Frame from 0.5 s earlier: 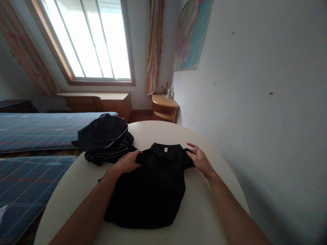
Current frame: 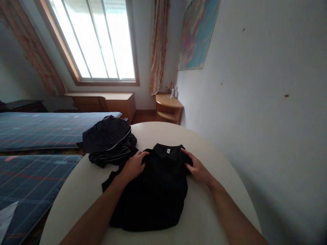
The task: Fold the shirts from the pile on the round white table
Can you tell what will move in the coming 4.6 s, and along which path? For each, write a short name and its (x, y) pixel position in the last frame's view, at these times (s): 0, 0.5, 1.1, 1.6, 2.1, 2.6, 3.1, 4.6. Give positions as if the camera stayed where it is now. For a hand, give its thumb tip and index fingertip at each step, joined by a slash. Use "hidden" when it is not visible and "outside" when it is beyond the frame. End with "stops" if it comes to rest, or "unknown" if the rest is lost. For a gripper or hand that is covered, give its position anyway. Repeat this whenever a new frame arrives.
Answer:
black polo shirt with grey sleeve stripes: (152, 189) (155, 179) (153, 182) (154, 158) (154, 162) (160, 160) (151, 155) (150, 157)
left hand: (144, 162)/(149, 154) (141, 152)/(144, 148) (143, 159)/(149, 157) (140, 148)/(140, 141) (142, 152)/(144, 147) (154, 164)/(155, 163) (147, 139)/(145, 141) (145, 142)/(147, 142)
right hand: (184, 164)/(181, 149) (199, 148)/(204, 140) (186, 153)/(179, 147) (190, 145)/(192, 139) (182, 156)/(180, 153) (180, 148)/(181, 146) (162, 164)/(166, 155) (163, 151)/(161, 148)

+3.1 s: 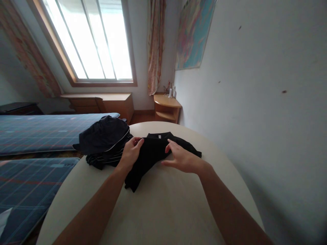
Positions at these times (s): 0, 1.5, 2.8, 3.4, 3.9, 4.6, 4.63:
black polo shirt with grey sleeve stripes: (151, 154) (150, 156) (156, 155) (156, 159) (173, 188) (177, 191) (177, 191)
left hand: (146, 139)/(144, 141) (144, 142)/(147, 141) (144, 139)/(146, 138) (147, 144)/(148, 145) (168, 196)/(174, 183) (172, 189)/(178, 173) (170, 187)/(176, 169)
right hand: (162, 163)/(166, 154) (162, 150)/(161, 147) (180, 131)/(179, 129) (200, 144)/(193, 141) (200, 162)/(191, 153) (180, 147)/(180, 148) (182, 147)/(181, 147)

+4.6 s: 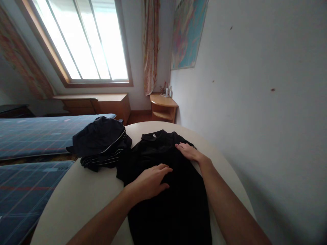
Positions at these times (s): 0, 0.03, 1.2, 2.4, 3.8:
black polo shirt with grey sleeve stripes: (173, 191) (173, 190) (166, 188) (170, 187) (171, 187)
left hand: (167, 188)/(174, 172) (166, 187)/(171, 169) (157, 166)/(156, 154) (162, 177)/(156, 159) (161, 176)/(157, 164)
right hand: (176, 146)/(176, 147) (178, 146)/(177, 146) (179, 151)/(184, 149) (174, 146)/(177, 141) (174, 148)/(184, 144)

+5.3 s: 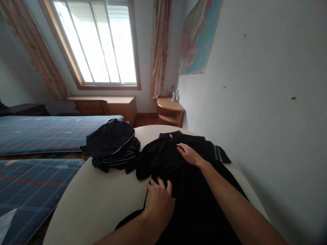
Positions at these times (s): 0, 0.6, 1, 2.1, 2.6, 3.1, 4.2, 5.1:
black polo shirt with grey sleeve stripes: (186, 187) (179, 192) (180, 196) (177, 200) (173, 192) (175, 194) (174, 195) (175, 189)
left hand: (173, 200)/(169, 181) (166, 179)/(166, 166) (163, 202)/(160, 182) (167, 181)/(162, 167) (167, 157)/(163, 148) (170, 170)/(167, 156) (172, 168)/(172, 156) (173, 162)/(170, 151)
right hand: (177, 148)/(177, 145) (181, 151)/(184, 147) (179, 160)/(183, 152) (173, 173)/(178, 160) (178, 158)/(177, 153) (178, 164)/(184, 153) (182, 163)/(186, 153) (196, 152)/(205, 148)

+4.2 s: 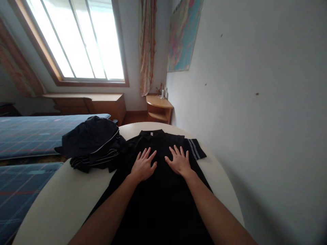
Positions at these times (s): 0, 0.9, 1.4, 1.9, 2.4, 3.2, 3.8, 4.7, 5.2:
left hand: (156, 163)/(156, 151) (157, 156)/(154, 147) unknown
right hand: (165, 157)/(170, 147) (179, 146)/(189, 142) (183, 145)/(191, 142) (189, 147)/(191, 145) (181, 146)/(176, 135) (166, 153)/(166, 155) (170, 152)/(169, 147) (166, 142)/(173, 135) (167, 148)/(170, 142)

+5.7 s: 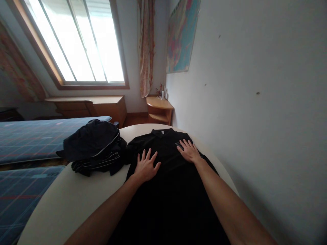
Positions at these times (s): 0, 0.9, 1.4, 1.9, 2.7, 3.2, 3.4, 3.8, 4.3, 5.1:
left hand: (160, 163)/(157, 152) (144, 155)/(140, 152) (139, 152)/(133, 148) (138, 152)/(132, 147) (133, 149)/(131, 141) (135, 152)/(136, 143) (133, 153)/(136, 149) (150, 152)/(151, 147) (146, 164)/(149, 156) (139, 163)/(144, 159)
right hand: (178, 147)/(180, 141) (183, 146)/(190, 143) unknown

